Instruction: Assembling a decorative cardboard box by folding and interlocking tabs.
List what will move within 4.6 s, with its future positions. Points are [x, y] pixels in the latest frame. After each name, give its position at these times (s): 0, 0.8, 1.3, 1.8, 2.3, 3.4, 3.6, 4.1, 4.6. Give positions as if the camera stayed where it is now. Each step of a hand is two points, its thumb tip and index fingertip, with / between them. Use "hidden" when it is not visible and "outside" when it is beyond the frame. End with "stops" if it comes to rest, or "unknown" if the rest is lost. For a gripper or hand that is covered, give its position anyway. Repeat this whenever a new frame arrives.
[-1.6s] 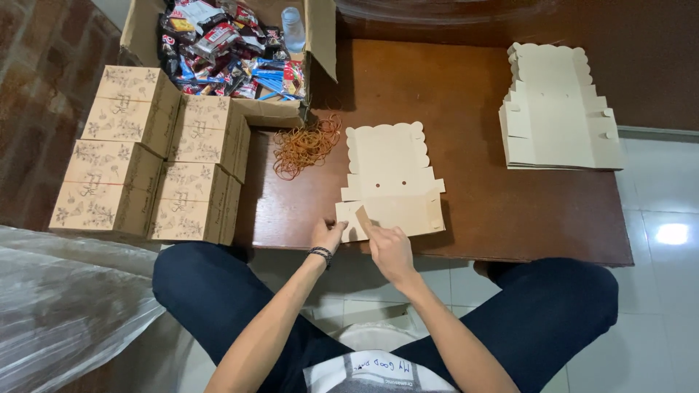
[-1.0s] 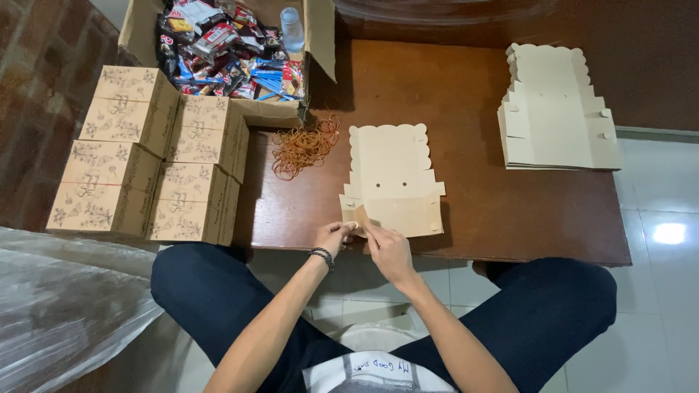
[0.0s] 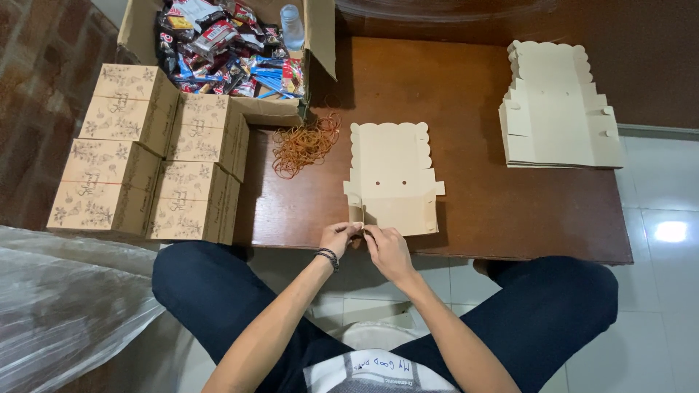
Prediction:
left hand: [362, 227]/[361, 227] [359, 225]/[360, 227] [357, 225]/[362, 225] [365, 226]/[369, 230] [363, 224]/[360, 227] [365, 223]/[358, 232] [364, 224]/[356, 239] stops
right hand: [365, 235]/[363, 230] [363, 235]/[363, 230] [363, 235]/[364, 227] [364, 235]/[364, 226] [365, 237]/[364, 225] [372, 248]/[366, 239] [372, 249]/[369, 243] [367, 249]/[365, 236] [365, 245]/[367, 229]

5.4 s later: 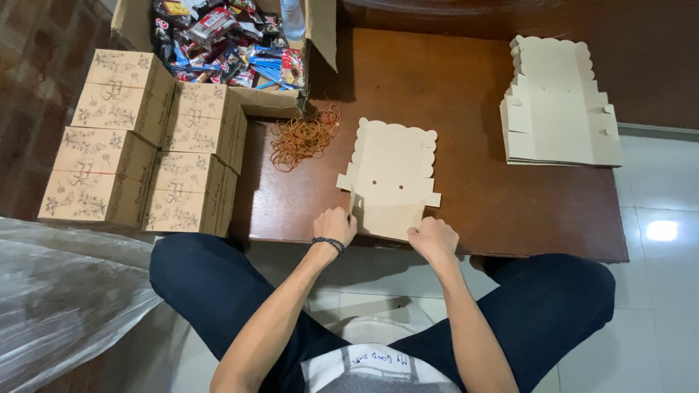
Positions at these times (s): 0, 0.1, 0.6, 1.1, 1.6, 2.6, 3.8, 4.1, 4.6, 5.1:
left hand: [348, 215]/[343, 229] [348, 213]/[344, 228] [348, 216]/[344, 229] [354, 194]/[335, 201] [339, 182]/[342, 184] [353, 160]/[351, 166] [350, 165]/[348, 160] [358, 162]/[359, 157] [354, 165]/[330, 156] [417, 207]/[403, 199]
right hand: [416, 233]/[421, 240] [417, 235]/[422, 241] [418, 228]/[420, 238] [408, 213]/[450, 196] [415, 214]/[444, 189] [418, 218]/[409, 187] [416, 220]/[427, 181] [416, 218]/[422, 180] [416, 220]/[419, 184] [414, 206]/[413, 199]

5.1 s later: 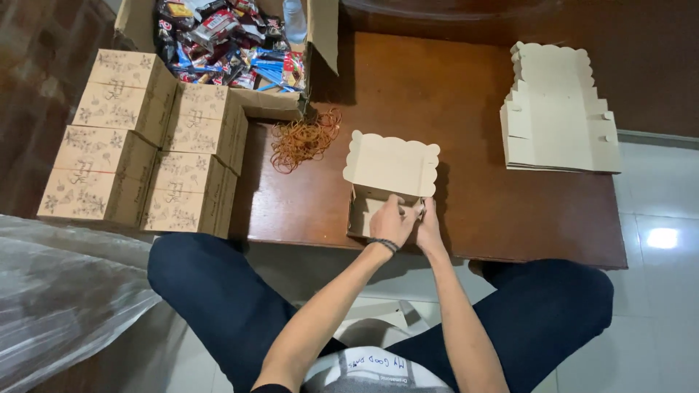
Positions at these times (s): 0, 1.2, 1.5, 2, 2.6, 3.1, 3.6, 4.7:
left hand: [416, 211]/[402, 203] [412, 202]/[411, 204] [413, 204]/[412, 207] [413, 204]/[413, 205] stops

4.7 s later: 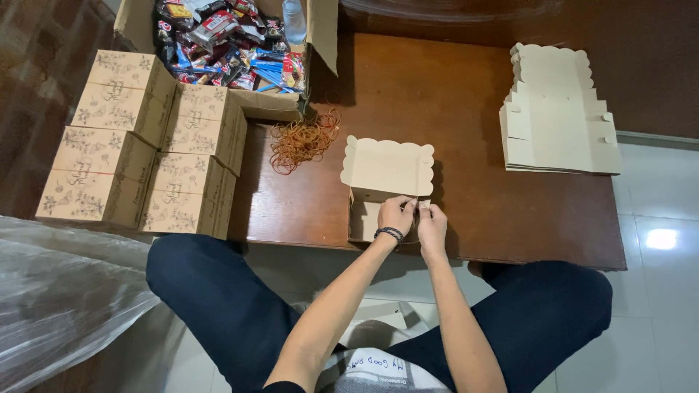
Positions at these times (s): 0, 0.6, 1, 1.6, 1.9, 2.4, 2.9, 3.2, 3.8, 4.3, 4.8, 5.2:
left hand: [412, 200]/[415, 202] [416, 202]/[417, 204] [415, 201]/[416, 202] [414, 201]/[418, 202] [416, 203]/[419, 202] [414, 205]/[414, 207] [414, 204]/[416, 205] [409, 205]/[413, 208] [412, 208]/[415, 211] [399, 215]/[396, 203] [348, 219]/[336, 212] [351, 207]/[347, 208]
right hand: [423, 206]/[417, 212] [424, 208]/[416, 212] [424, 206]/[416, 211] [425, 207]/[417, 212] [425, 205]/[417, 210] [423, 205]/[416, 210] [424, 205]/[417, 208] [420, 202]/[418, 208] [417, 207]/[423, 215] [422, 209]/[426, 217] [398, 192]/[403, 193] [361, 197]/[358, 204]

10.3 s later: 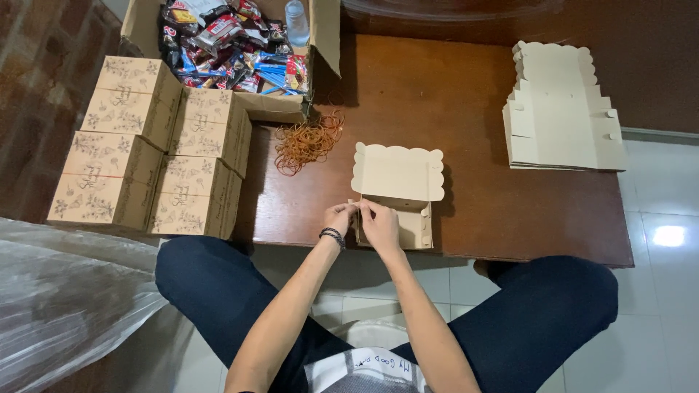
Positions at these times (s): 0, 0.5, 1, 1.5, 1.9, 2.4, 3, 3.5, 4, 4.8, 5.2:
scalloped cardboard box: [396, 196] [397, 197] [396, 196] [396, 196] [396, 196] [394, 196] [393, 196] [390, 194] [384, 193] [388, 204] [387, 211]
left hand: [356, 208]/[358, 210] [358, 207]/[360, 210] [355, 206]/[356, 213] [360, 205]/[361, 206] [364, 200]/[357, 209] [362, 200]/[354, 199] [360, 204]/[354, 210] [355, 206]/[351, 216] [361, 191]/[348, 185] [351, 184]/[345, 159] [342, 195]/[356, 193]
right hand: [363, 206]/[354, 205] [366, 205]/[362, 201] [365, 204]/[360, 203] [367, 205]/[363, 207] [368, 206]/[366, 209] [372, 205]/[370, 208] [368, 211]/[359, 210] [367, 214]/[365, 207] [430, 188]/[450, 181] [433, 190]/[432, 169] [432, 195]/[420, 195]

